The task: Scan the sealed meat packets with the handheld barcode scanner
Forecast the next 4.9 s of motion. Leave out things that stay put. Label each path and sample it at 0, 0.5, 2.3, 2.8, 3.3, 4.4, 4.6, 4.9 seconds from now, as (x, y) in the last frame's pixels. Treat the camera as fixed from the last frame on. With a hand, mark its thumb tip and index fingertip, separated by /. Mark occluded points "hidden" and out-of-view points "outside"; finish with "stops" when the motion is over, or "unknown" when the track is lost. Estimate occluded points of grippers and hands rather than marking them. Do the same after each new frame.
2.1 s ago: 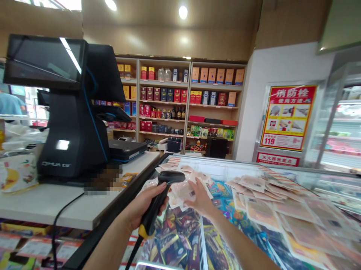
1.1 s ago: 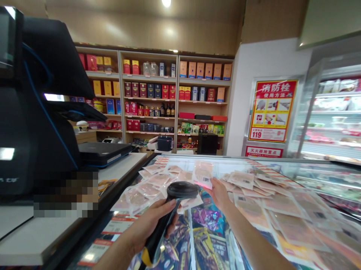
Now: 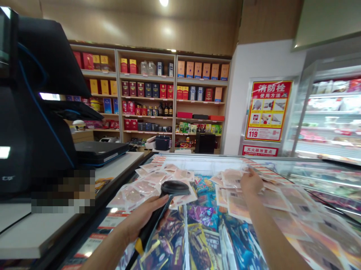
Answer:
black and yellow barcode scanner: (162, 206) (145, 206) (156, 209) (157, 205) (162, 207) (121, 220) (130, 220) (145, 218)
sealed meat packet: hidden (179, 189) (199, 177) (216, 168) hidden (243, 178) stops
sealed meat packet: hidden hidden (182, 196) (182, 196) (182, 196) (181, 193) (181, 185) (188, 176)
left hand: (168, 196)/(169, 206) (152, 192)/(153, 204) (162, 195)/(165, 204) (163, 191)/(165, 201) (169, 193)/(170, 203) (132, 203)/(131, 217) (142, 203)/(141, 219) (155, 201)/(155, 215)
right hand: (247, 174)/(247, 168) (183, 187)/(186, 183) (210, 181)/(211, 182) (226, 174)/(225, 175) unknown

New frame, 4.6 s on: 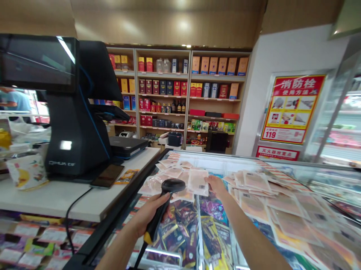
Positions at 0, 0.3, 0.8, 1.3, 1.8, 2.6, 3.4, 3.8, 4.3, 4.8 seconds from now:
black and yellow barcode scanner: (162, 204) (175, 204) (181, 204) (184, 203) (162, 204) (148, 203) (162, 203) (175, 203) (181, 205) (168, 200)
sealed meat packet: (198, 181) (205, 174) (226, 177) (259, 202) (258, 211) stops
sealed meat packet: hidden hidden hidden hidden (180, 192) (180, 192) (205, 194) (213, 180) (214, 178) (253, 193)
left hand: (170, 193)/(170, 205) (182, 193)/(181, 203) (188, 193)/(187, 204) (190, 193)/(190, 204) (169, 193)/(168, 203) (155, 192)/(155, 204) (170, 192)/(168, 203) (180, 192)/(180, 202) (187, 195)/(187, 203) (174, 188)/(174, 197)
right hand: (206, 176)/(208, 181) (211, 173)/(212, 175) (232, 175)/(232, 179) (268, 193)/(268, 191) (221, 184)/(221, 180) (185, 198)/(184, 192) (213, 185)/(213, 182) (221, 176)/(224, 171) (223, 175)/(225, 171) (261, 186)/(262, 178)

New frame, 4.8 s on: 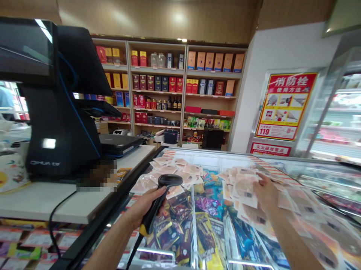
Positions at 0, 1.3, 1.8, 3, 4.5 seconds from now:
black and yellow barcode scanner: (160, 199) (150, 201) (169, 205) (168, 207) (100, 220)
sealed meat packet: hidden (192, 177) (204, 172) (238, 187) (251, 200)
left hand: (166, 187)/(166, 196) (157, 189)/(156, 200) (177, 194)/(176, 202) (175, 196)/(174, 207) (111, 204)/(111, 218)
right hand: (254, 182)/(255, 174) (200, 179)/(200, 180) (210, 178)/(211, 179) (248, 193)/(249, 196) (135, 198)/(137, 188)

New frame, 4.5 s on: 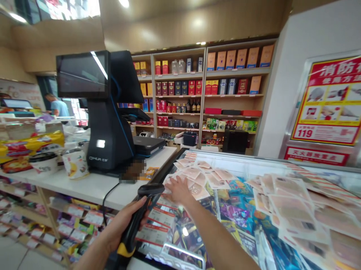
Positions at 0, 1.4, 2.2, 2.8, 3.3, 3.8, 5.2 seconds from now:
black and yellow barcode scanner: (140, 210) (179, 216) (216, 203) (219, 204) (221, 202) (219, 201) (190, 200)
sealed meat packet: hidden (212, 194) (249, 175) (252, 174) (253, 175) hidden (315, 200)
left hand: (148, 197)/(148, 210) (187, 204)/(185, 217) (222, 193)/(222, 204) (227, 194)/(227, 203) (226, 189)/(229, 201) (227, 191)/(226, 202) (196, 189)/(195, 199)
right hand: (164, 195)/(165, 186) (211, 200)/(215, 188) (261, 187)/(264, 188) (263, 186)/(264, 188) (264, 187)/(267, 189) unknown

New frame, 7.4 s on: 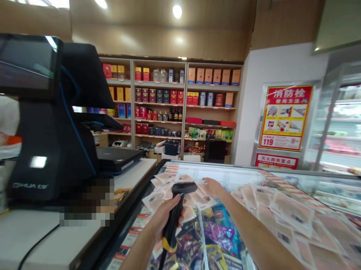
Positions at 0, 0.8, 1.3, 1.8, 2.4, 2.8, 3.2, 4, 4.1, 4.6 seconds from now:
black and yellow barcode scanner: (177, 208) (187, 218) (187, 219) (183, 216) (170, 210) (170, 210) (170, 210) (165, 230) (166, 233) (173, 230)
sealed meat packet: (202, 188) (220, 189) (221, 188) (236, 198) (245, 198) (245, 198) (245, 198) (245, 198) (245, 198) hidden
sealed meat packet: hidden hidden hidden hidden (203, 194) (203, 194) (202, 196) (211, 193) (213, 193) (229, 193)
left hand: (180, 195)/(185, 203) (191, 205)/(193, 215) (194, 206)/(195, 216) (190, 202)/(190, 213) (179, 196)/(176, 208) (177, 197)/(176, 208) (176, 196)/(176, 207) (170, 212)/(175, 224) (172, 213)/(177, 225) (182, 213)/(183, 223)
right hand: (207, 188)/(202, 181) (225, 184)/(224, 184) (228, 184)/(225, 184) (244, 192)/(241, 193) (237, 185)/(236, 180) (200, 197)/(208, 190) (200, 199)/(205, 194) unknown

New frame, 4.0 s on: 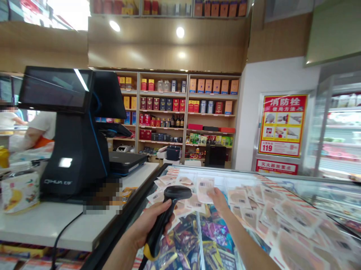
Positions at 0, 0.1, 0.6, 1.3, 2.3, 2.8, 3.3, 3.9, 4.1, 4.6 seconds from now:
black and yellow barcode scanner: (167, 212) (167, 213) (173, 212) (165, 213) (156, 219) (172, 216) (175, 210) (162, 206) (147, 211) (139, 216)
sealed meat packet: (206, 190) (207, 190) (221, 191) (246, 199) (247, 201) hidden hidden hidden hidden hidden
sealed meat packet: hidden hidden (197, 202) (197, 202) (194, 197) (205, 191) (216, 186) (244, 194) (237, 199) (243, 202)
left hand: (171, 199)/(174, 209) (172, 200)/(176, 209) (179, 200)/(180, 209) (172, 201)/(172, 210) (166, 204)/(164, 216) (179, 204)/(178, 213) (181, 199)/(181, 208) (167, 195)/(168, 203) (155, 198)/(155, 207) (147, 202)/(147, 213)

